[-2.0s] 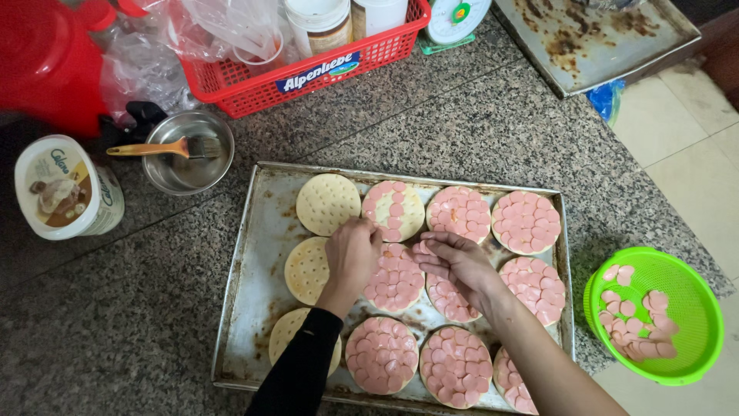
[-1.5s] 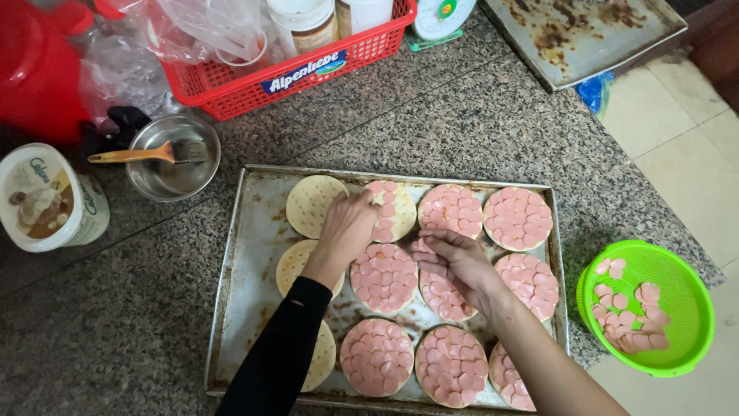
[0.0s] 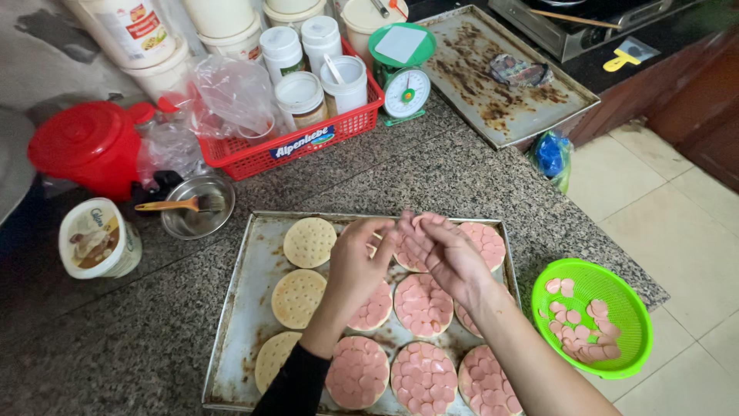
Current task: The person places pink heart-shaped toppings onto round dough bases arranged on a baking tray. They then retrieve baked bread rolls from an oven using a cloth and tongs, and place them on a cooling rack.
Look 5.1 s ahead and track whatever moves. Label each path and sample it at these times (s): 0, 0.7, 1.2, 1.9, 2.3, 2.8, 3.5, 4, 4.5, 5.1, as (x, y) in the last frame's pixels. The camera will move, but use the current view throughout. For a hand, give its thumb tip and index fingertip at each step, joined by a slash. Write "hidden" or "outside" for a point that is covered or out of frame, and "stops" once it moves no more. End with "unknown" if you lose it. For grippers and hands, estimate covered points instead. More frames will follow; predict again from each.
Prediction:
handful of pink sausage slices: hidden hidden hidden hidden hidden hidden hidden hidden (584, 303) (572, 286)
left hand: (398, 232)/(393, 221) (344, 219)/(341, 222) (362, 222)/(358, 222) (380, 230)/(374, 227) (355, 225)/(350, 231) (361, 233)/(355, 233) (451, 257)/(442, 260) (529, 308)/(524, 301) (551, 314)/(548, 306) (582, 288)/(578, 277)
right hand: (429, 220)/(421, 217) (417, 224)/(408, 223) (432, 224)/(422, 223) (409, 215)/(391, 222) (416, 219)/(400, 227) (419, 224)/(405, 229) (601, 279)/(591, 274) (573, 347)/(564, 301) (581, 293)/(577, 291) (595, 272)/(566, 276)

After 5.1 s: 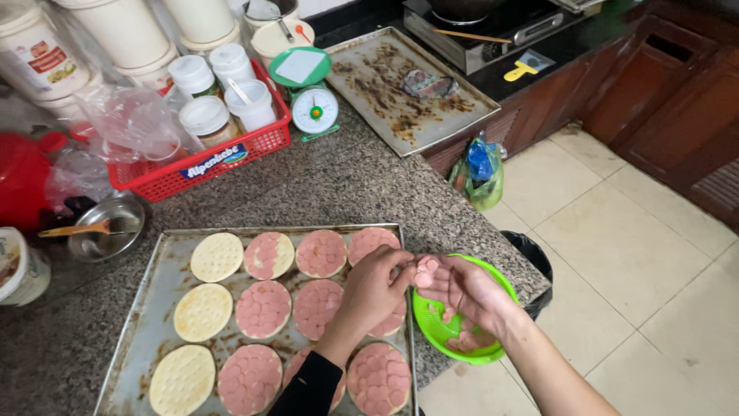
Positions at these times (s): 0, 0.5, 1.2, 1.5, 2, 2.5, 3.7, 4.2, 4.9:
handful of pink sausage slices: (426, 273) (339, 266) (298, 270) (301, 270) (278, 263) (284, 258) (272, 260) (287, 257) (285, 247)
left hand: (413, 272)/(412, 261) (317, 252)/(318, 249) (242, 248)/(241, 250) (253, 249)/(248, 253) (254, 241)/(253, 241) (240, 229)/(239, 232) (235, 237)/(234, 239) (249, 242)/(245, 245) (260, 236)/(258, 233)
right hand: (444, 258)/(421, 264) (348, 255)/(337, 251) (299, 257)/(297, 254) (302, 259)/(301, 256) (277, 254)/(277, 250) (286, 244)/(283, 245) (274, 248)/(270, 244) (290, 253)/(289, 248) (291, 240)/(290, 237)

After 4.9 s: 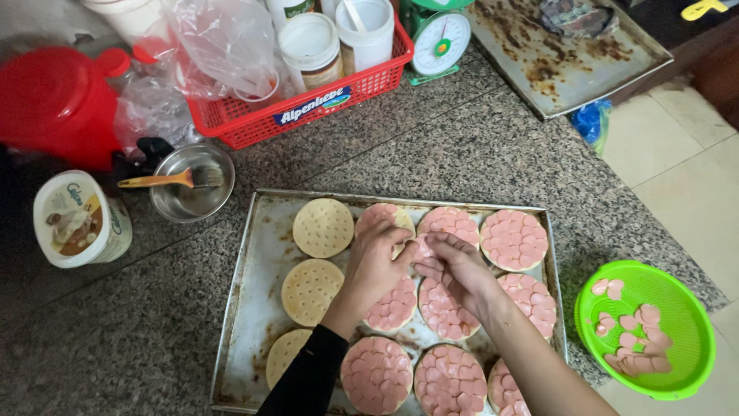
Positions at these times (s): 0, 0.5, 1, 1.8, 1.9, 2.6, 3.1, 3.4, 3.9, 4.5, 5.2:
handful of pink sausage slices: (421, 248) (449, 247) (451, 242) (435, 243) (435, 245) (451, 247) (447, 246) (434, 250) (443, 251) (444, 250) (439, 253)
left hand: (414, 244)/(409, 239) (391, 213)/(389, 207) (403, 211)/(396, 209) (427, 232)/(423, 227) (421, 228)/(418, 225) (409, 220)/(407, 218) (409, 222)/(403, 221) (427, 238)/(421, 234) (412, 231)/(405, 234) (420, 229)/(413, 230) (408, 241)/(401, 242)
right hand: (433, 242)/(426, 235) (461, 242)/(451, 233) (463, 239)/(456, 231) (438, 237)/(431, 230) (438, 241)/(431, 231) (457, 245)/(454, 238) (455, 243)/(447, 235) (441, 247)/(432, 236) (453, 248)/(446, 238) (449, 245)/(443, 241) (447, 252)/(444, 241)

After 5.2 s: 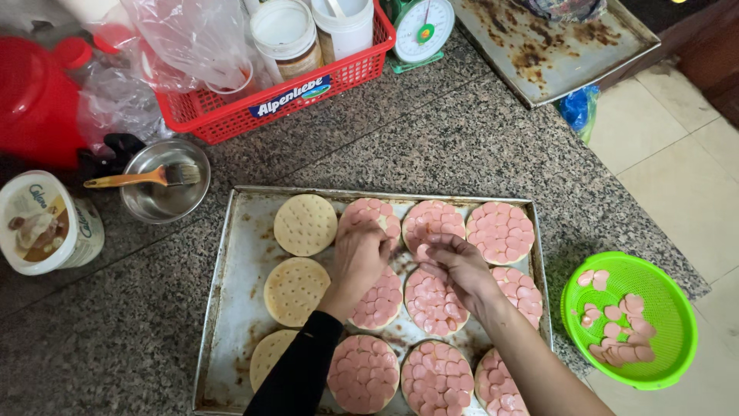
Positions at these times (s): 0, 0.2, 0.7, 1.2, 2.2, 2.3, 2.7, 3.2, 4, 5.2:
handful of pink sausage slices: hidden hidden hidden hidden hidden hidden hidden hidden (626, 313) (451, 252)
left hand: (391, 241)/(384, 241) (388, 241)/(379, 242) (399, 240)/(390, 242) (371, 243)/(369, 243) (397, 245)/(387, 252) (429, 259)/(420, 263) (554, 320)/(547, 312) (581, 357)/(570, 342) (599, 348)/(588, 337) (407, 242)/(400, 241)
right hand: (432, 250)/(429, 239) (433, 251)/(429, 241) (429, 245)/(420, 237) (430, 245)/(419, 240) (579, 268)/(566, 261) (626, 284)/(613, 277) (614, 359)/(614, 329) (616, 335)/(610, 314) (629, 293)/(621, 300) (459, 244)/(447, 235)

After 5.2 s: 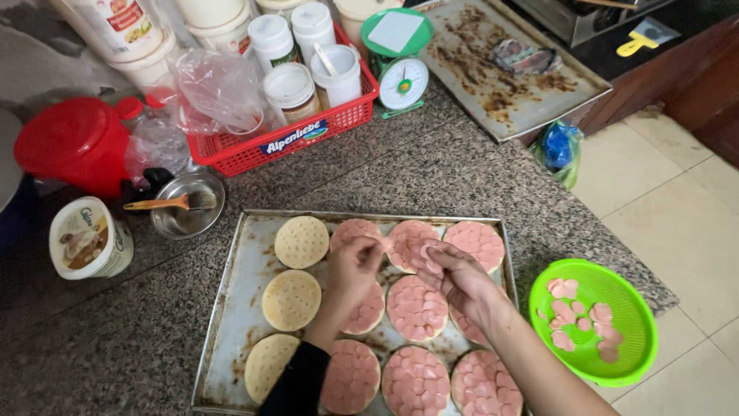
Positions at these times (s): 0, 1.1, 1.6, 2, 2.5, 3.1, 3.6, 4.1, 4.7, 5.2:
green plastic colander: (593, 321) (593, 321) (593, 321) (593, 321) (593, 321) (593, 321) (592, 320) (597, 284) (608, 292) (608, 292)
handful of pink sausage slices: (427, 258) (406, 252) (406, 255) (406, 255) (406, 255) (530, 290) hidden hidden hidden hidden
left hand: (384, 246)/(379, 246) (374, 232)/(371, 230) (348, 231)/(345, 233) (364, 241)/(359, 244) (356, 237)/(351, 238) (410, 298)/(406, 290) (459, 366)/(453, 356) outside/(474, 403) (397, 412)/(391, 395) (351, 375)/(352, 362)
right hand: (433, 250)/(424, 243) (413, 246)/(404, 240) (408, 248)/(398, 244) (411, 255)/(405, 249) (412, 245)/(403, 244) (545, 284)/(533, 283) (661, 321)/(660, 316) (641, 325)/(647, 328) (513, 351)/(522, 334) (523, 331)/(528, 321)

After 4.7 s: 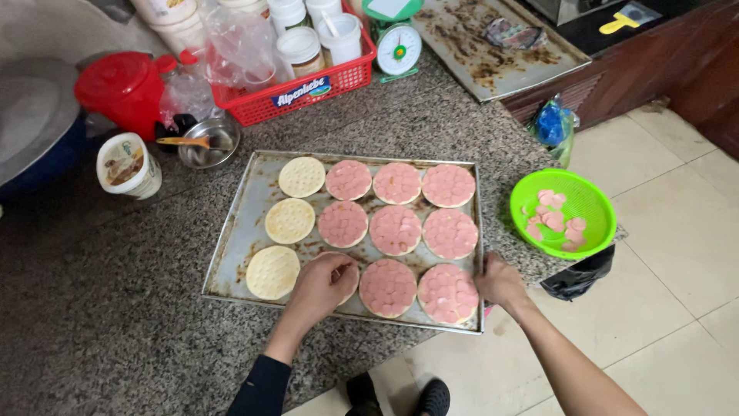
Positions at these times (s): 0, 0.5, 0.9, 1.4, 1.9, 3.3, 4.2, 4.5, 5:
handful of pink sausage slices: hidden hidden hidden hidden (556, 200) (322, 192) (494, 196) hidden hidden
left hand: (355, 271)/(353, 263) (325, 253)/(327, 247) (380, 223)/(382, 219) (448, 213)/(448, 207) (461, 213)/(461, 207) (312, 187)/(309, 186) (373, 197)/(373, 193) (413, 236)/(412, 232) (400, 304)/(396, 296)
right hand: (474, 273)/(485, 262) (479, 246)/(484, 240) (546, 233)/(556, 226) (542, 225)/(543, 203) (555, 198)/(553, 199) (328, 194)/(327, 190) (490, 196)/(490, 194) (568, 216)/(584, 201) (485, 266)/(492, 259)

